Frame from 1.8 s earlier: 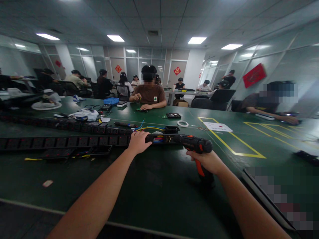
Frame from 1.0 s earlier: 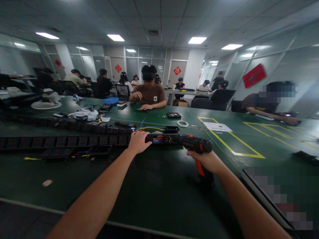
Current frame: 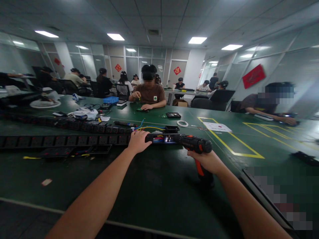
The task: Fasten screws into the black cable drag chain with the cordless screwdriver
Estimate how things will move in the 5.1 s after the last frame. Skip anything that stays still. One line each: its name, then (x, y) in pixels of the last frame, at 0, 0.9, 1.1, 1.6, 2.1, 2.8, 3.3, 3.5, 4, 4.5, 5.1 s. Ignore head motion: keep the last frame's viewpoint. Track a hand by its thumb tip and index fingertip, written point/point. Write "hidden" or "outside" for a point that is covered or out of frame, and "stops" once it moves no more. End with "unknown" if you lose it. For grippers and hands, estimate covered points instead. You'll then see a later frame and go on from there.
right hand: (189, 153)/(187, 149) (187, 154)/(185, 152) (187, 157)/(185, 154) (188, 156)/(187, 155) (188, 156)/(187, 155) (187, 157)/(186, 154) (188, 157)/(187, 156) stops

